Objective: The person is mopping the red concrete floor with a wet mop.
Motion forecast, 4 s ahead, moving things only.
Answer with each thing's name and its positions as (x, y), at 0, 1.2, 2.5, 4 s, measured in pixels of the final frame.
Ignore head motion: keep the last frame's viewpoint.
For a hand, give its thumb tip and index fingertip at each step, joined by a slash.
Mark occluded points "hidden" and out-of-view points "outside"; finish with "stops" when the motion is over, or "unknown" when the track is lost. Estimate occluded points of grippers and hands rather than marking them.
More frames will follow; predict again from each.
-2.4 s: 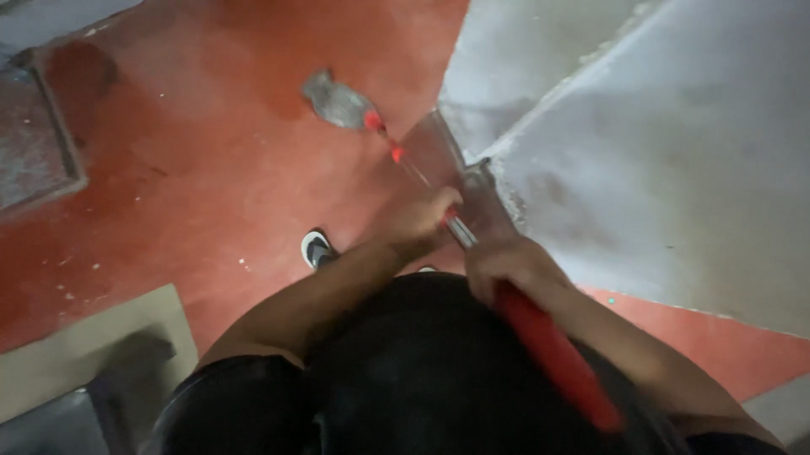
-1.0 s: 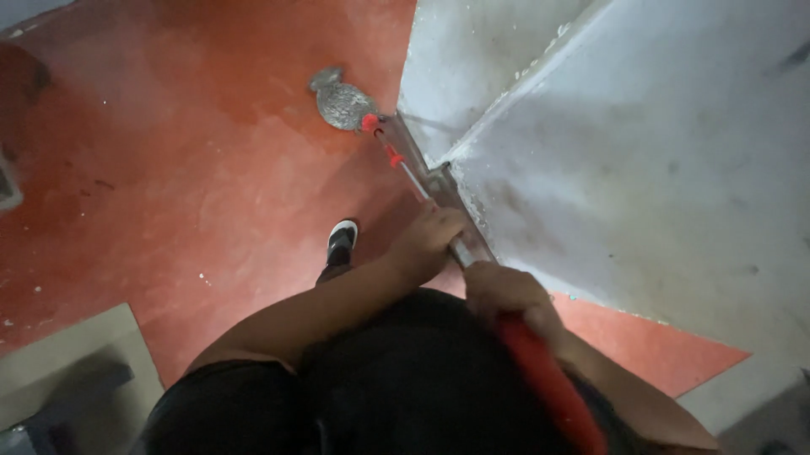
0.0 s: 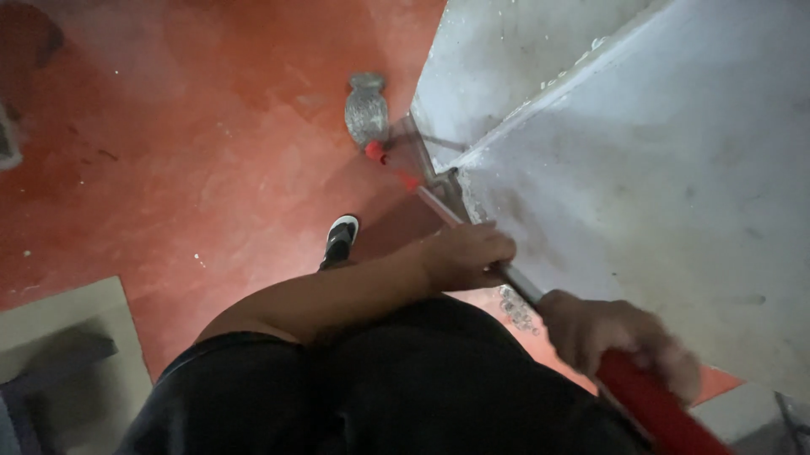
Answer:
red-handled mop with grey head: (440, 209) (410, 202) (379, 183) (393, 209)
left hand: (502, 275)/(497, 261) (477, 247)/(476, 237) (425, 208)/(426, 215) (454, 266)/(458, 254)
right hand: (613, 355)/(568, 370) (664, 297)/(565, 352) (525, 243)/(493, 302) (610, 317)/(544, 364)

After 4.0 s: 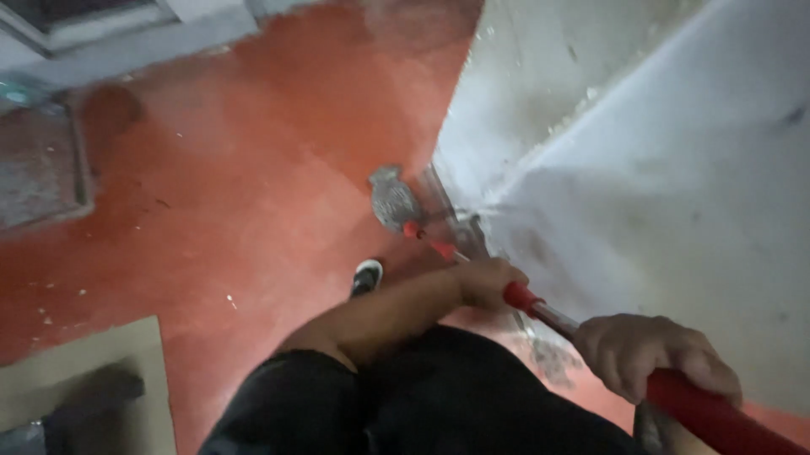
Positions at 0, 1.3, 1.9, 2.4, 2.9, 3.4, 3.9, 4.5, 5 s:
red-handled mop with grey head: (458, 258) (440, 264) (418, 245) (352, 212) (370, 218) (427, 258) (387, 227) (436, 268) (405, 245)
left hand: (512, 313)/(513, 301) (500, 316)/(496, 299) (462, 281)/(465, 266) (390, 238)/(387, 229) (409, 261)/(408, 245) (480, 313)/(481, 307) (433, 280)/(435, 266) (472, 323)/(481, 293) (448, 281)/(437, 269)
right hand: (700, 346)/(638, 396) (687, 329)/(636, 388) (580, 301)/(562, 341) (424, 263)/(434, 286) (437, 274)/(450, 297) (474, 317)/(467, 266) (404, 252)/(409, 219) (532, 335)/(518, 307) (453, 275)/(445, 273)

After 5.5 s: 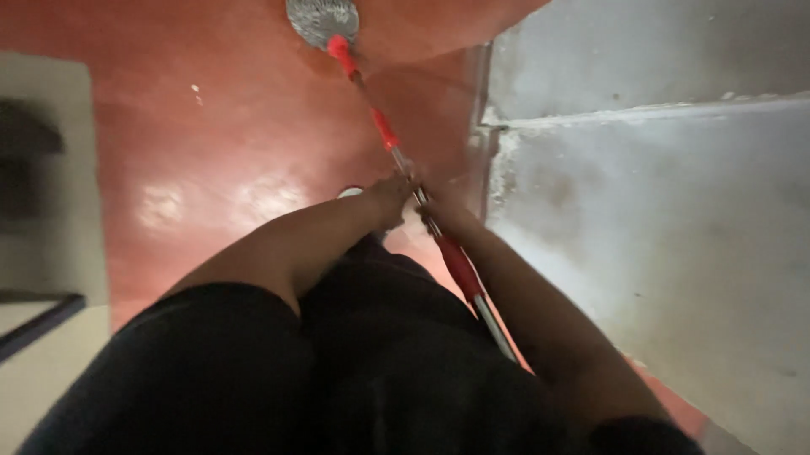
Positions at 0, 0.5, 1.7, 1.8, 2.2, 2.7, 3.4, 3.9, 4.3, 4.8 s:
red-handled mop with grey head: (400, 161) (449, 264) (451, 251) (455, 246) (484, 190) (472, 268) (449, 204) (451, 248) (454, 283) (368, 192)
left hand: (399, 220)/(415, 167) (448, 313)/(480, 300) (451, 315)/(479, 273) (462, 319)/(487, 280) (485, 258)/(495, 211) (463, 320)/(492, 293) (447, 264)/(462, 211) (435, 303)/(467, 265) (464, 333)/(479, 315) (394, 225)/(396, 206)
right hand: (422, 212)/(414, 190) (475, 340)/(466, 312) (460, 310)/(461, 289) (464, 309)/(466, 289) (484, 222)/(477, 217) (497, 314)/(492, 306) (466, 232)/(453, 235) (460, 299)/(461, 285) (469, 350)/(468, 324) (396, 238)/(392, 236)

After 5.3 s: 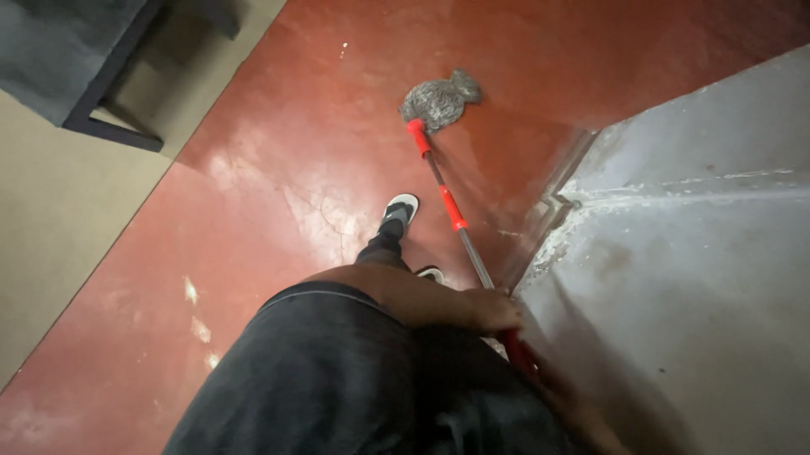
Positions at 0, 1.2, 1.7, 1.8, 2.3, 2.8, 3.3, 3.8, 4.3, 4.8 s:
red-handled mop with grey head: (475, 257) (533, 245) (498, 131) (488, 114) (498, 112) (449, 36) (467, 65) outside (445, 63) (363, 12)
left hand: (504, 316)/(505, 315) (524, 299)/(533, 287) (488, 172)/(492, 166) (486, 157)/(482, 148) (498, 148)/(482, 149) (453, 82)/(456, 87) (483, 137)/(490, 123) (422, 56)/(420, 62) (486, 151)/(490, 131) (394, 91)/(394, 82)
right hand: (534, 385)/(523, 354) outside (591, 305)/(532, 291) (553, 247)/(508, 251) (589, 360)/(587, 297) (470, 153)/(491, 166) (584, 237)/(591, 240) (444, 126)/(449, 123) (619, 244)/(603, 222) (403, 180)/(394, 129)

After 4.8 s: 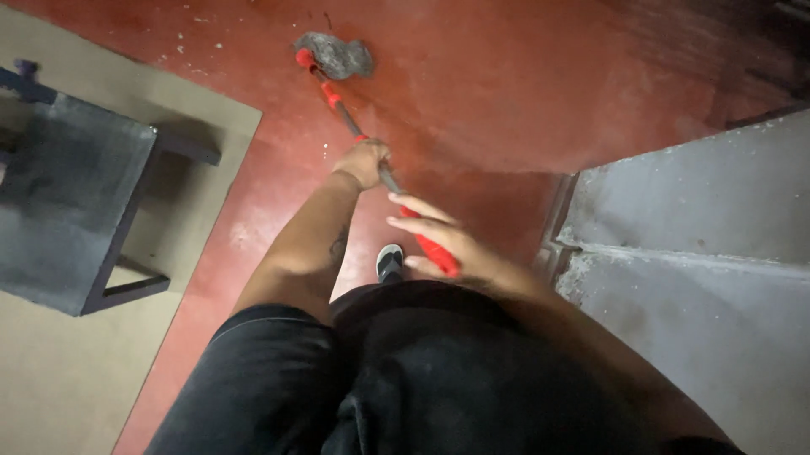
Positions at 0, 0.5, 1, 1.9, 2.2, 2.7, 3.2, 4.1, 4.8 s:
red-handled mop with grey head: (351, 123) (365, 166) (461, 238) (364, 174) (330, 183) (376, 217) (404, 191) (506, 254) (532, 250)
left hand: (389, 170)/(388, 163) (415, 196)/(400, 196) (509, 280)/(508, 263) (396, 203)/(393, 198) (367, 220)/(368, 205) (407, 246)/(409, 238) (430, 217)/(427, 209) (498, 289)/(500, 279) (528, 284)/(525, 273)
right hand: (412, 263)/(394, 223) (455, 294)/(443, 241) outside/(611, 391) (424, 296)/(404, 255) (415, 299)/(401, 264) (451, 375)/(439, 358) (465, 334)/(465, 326) outside/(522, 432) (547, 414)/(555, 380)

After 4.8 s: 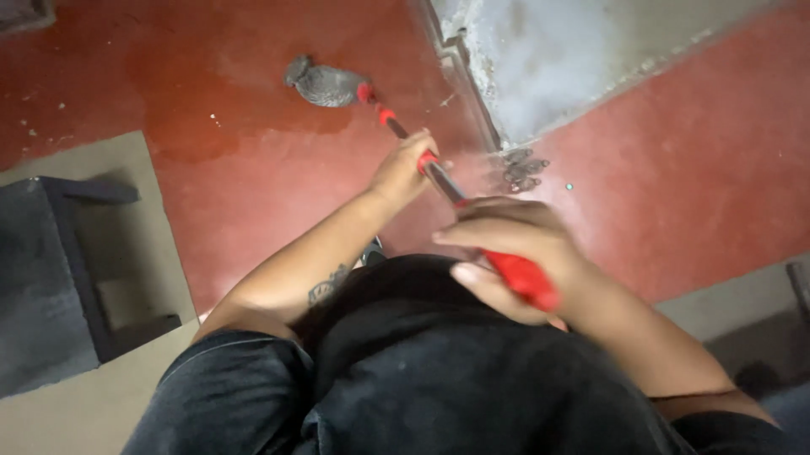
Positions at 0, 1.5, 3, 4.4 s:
red-handled mop with grey head: (399, 130) (450, 167) (378, 162) (484, 236)
left hand: (441, 162)/(433, 154) (473, 210)/(482, 198) (426, 199)/(421, 190) (533, 305)/(537, 293)
right hand: (459, 270)/(444, 237) (538, 346)/(526, 297) (476, 282)/(460, 264) (572, 345)/(564, 327)

